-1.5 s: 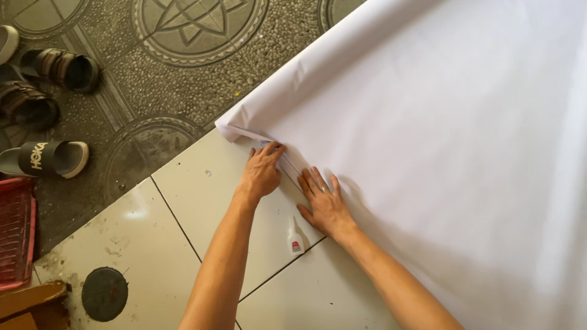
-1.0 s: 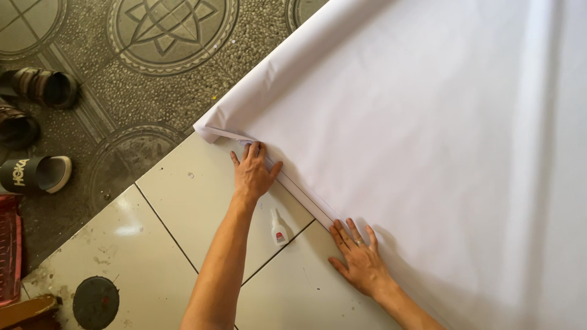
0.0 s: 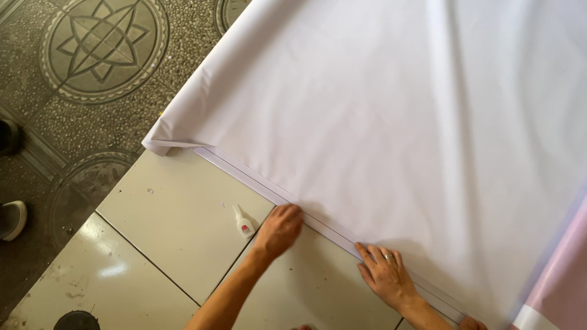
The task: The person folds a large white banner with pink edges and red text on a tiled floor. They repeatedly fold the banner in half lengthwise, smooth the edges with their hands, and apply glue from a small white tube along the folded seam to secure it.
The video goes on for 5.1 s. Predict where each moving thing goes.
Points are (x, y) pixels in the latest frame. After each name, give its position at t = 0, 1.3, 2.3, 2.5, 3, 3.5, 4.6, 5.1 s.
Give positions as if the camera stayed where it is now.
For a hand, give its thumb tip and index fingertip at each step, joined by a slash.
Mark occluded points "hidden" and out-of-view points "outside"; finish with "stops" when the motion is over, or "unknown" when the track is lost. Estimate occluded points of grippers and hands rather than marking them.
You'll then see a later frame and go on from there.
large white and pink banner with red text: (381, 128) (381, 128) (381, 128) (381, 128) (381, 128) (381, 128) (407, 87) (371, 87)
small white glue tube: (244, 224) (233, 234) stops
left hand: (298, 219)/(301, 218) (240, 233)/(233, 226) (298, 315)/(288, 254) (347, 289)/(356, 257) (405, 289)/(414, 269) outside/(512, 300) outside/(535, 317) unknown
right hand: (361, 265)/(358, 244) (383, 256)/(378, 248) (446, 315)/(421, 290) (432, 311)/(430, 285) (428, 306)/(430, 282) (529, 319)/(551, 300) outside (443, 274)/(452, 257)

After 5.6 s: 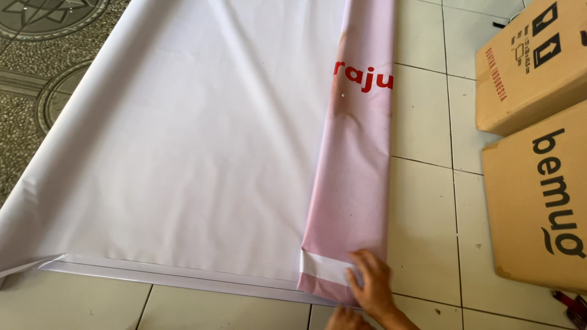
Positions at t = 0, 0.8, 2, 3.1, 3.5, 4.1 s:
large white and pink banner with red text: (229, 142) (223, 157) (196, 155) (192, 156) (182, 157) (191, 148)
right hand: (345, 272)/(350, 255) (337, 256)/(352, 238) (212, 267)/(223, 251) (283, 324)/(263, 309) (270, 312)/(271, 285) (288, 263)/(287, 258)

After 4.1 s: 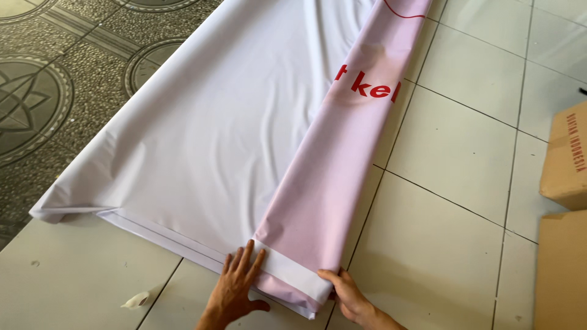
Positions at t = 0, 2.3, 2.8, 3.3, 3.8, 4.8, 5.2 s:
large white and pink banner with red text: (252, 138) (296, 158) (299, 160) (295, 154) (294, 149) (363, 172) (376, 172)
right hand: (319, 272)/(318, 267) (303, 279)/(313, 270) (315, 315)/(303, 308) outside/(339, 295) (355, 325)/(371, 298) outside outside

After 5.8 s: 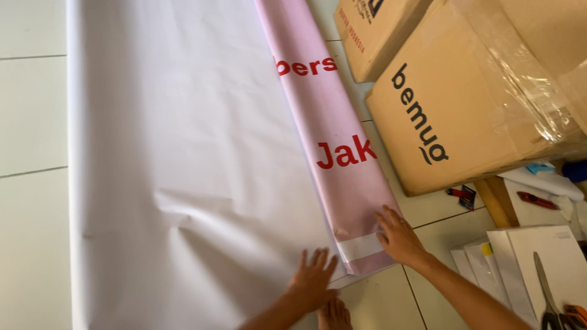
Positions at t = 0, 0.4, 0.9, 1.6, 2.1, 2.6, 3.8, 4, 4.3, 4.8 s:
large white and pink banner with red text: (216, 156) (217, 172) (217, 172) (184, 187) (156, 206) (155, 202) (150, 215) (137, 221) (141, 215) (125, 220)
left hand: (339, 293)/(336, 256) (193, 319)/(182, 291) outside outside outside outside outside outside outside outside
right hand: (378, 233)/(376, 213) (323, 287)/(296, 262) outside outside outside outside outside outside outside outside

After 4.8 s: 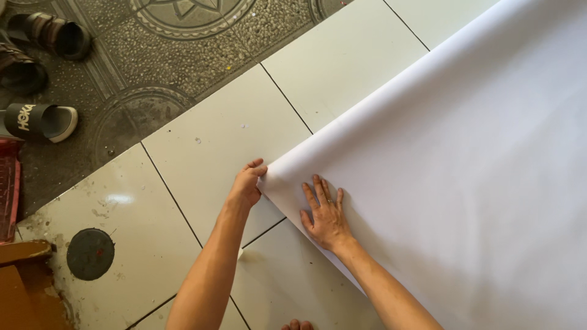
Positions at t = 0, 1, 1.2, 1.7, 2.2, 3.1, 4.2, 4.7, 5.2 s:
large white and pink banner with red text: (459, 165) (414, 131) (397, 124) (381, 116) (369, 105) (389, 113) (445, 184) (428, 181) (426, 182)
left hand: (266, 167)/(259, 161) (247, 137)/(241, 135) (243, 128)/(225, 115) (232, 114)/(215, 109) (213, 97)/(206, 97) (298, 201)/(295, 184) (398, 310)/(393, 296) (401, 303)/(389, 292) (398, 300)/(388, 291)
right hand: (302, 212)/(303, 185) (269, 176)/(265, 148) (265, 171)/(260, 144) (251, 155)/(246, 128) (247, 147)/(243, 124) (299, 213)/(299, 194) outside outside outside

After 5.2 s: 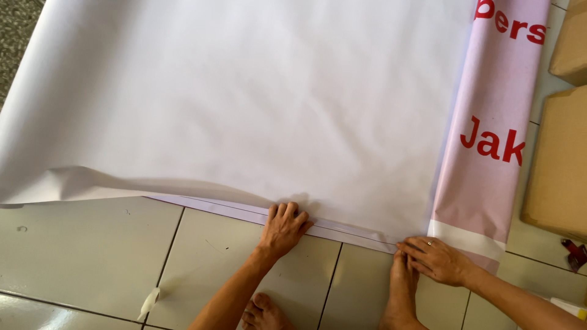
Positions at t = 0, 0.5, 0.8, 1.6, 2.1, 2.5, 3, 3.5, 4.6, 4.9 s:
large white and pink banner with red text: (280, 110) (279, 113) (286, 114) (279, 114) (269, 108) (259, 106) (251, 101) (255, 98) (264, 106) (266, 107)
small white glue tube: (150, 302) (150, 302) (150, 302) hidden hidden hidden hidden hidden (212, 190) (202, 198)
left hand: (310, 221)/(300, 220) (307, 222)/(298, 218) (306, 221)/(297, 218) (232, 213)/(221, 209) (195, 201)/(179, 198) (184, 202)/(173, 199) (176, 201)/(165, 200) (176, 200)/(170, 186) (167, 187)/(167, 194) (162, 185)/(166, 194)
right hand: (412, 263)/(398, 245) (390, 270)/(374, 247) (325, 259)/(313, 234) (275, 249)/(257, 227) (228, 239)/(208, 216) (221, 237)/(199, 215) (206, 233)/(185, 213) (195, 241)/(175, 224) (216, 198)/(220, 185) (201, 202)/(203, 191)

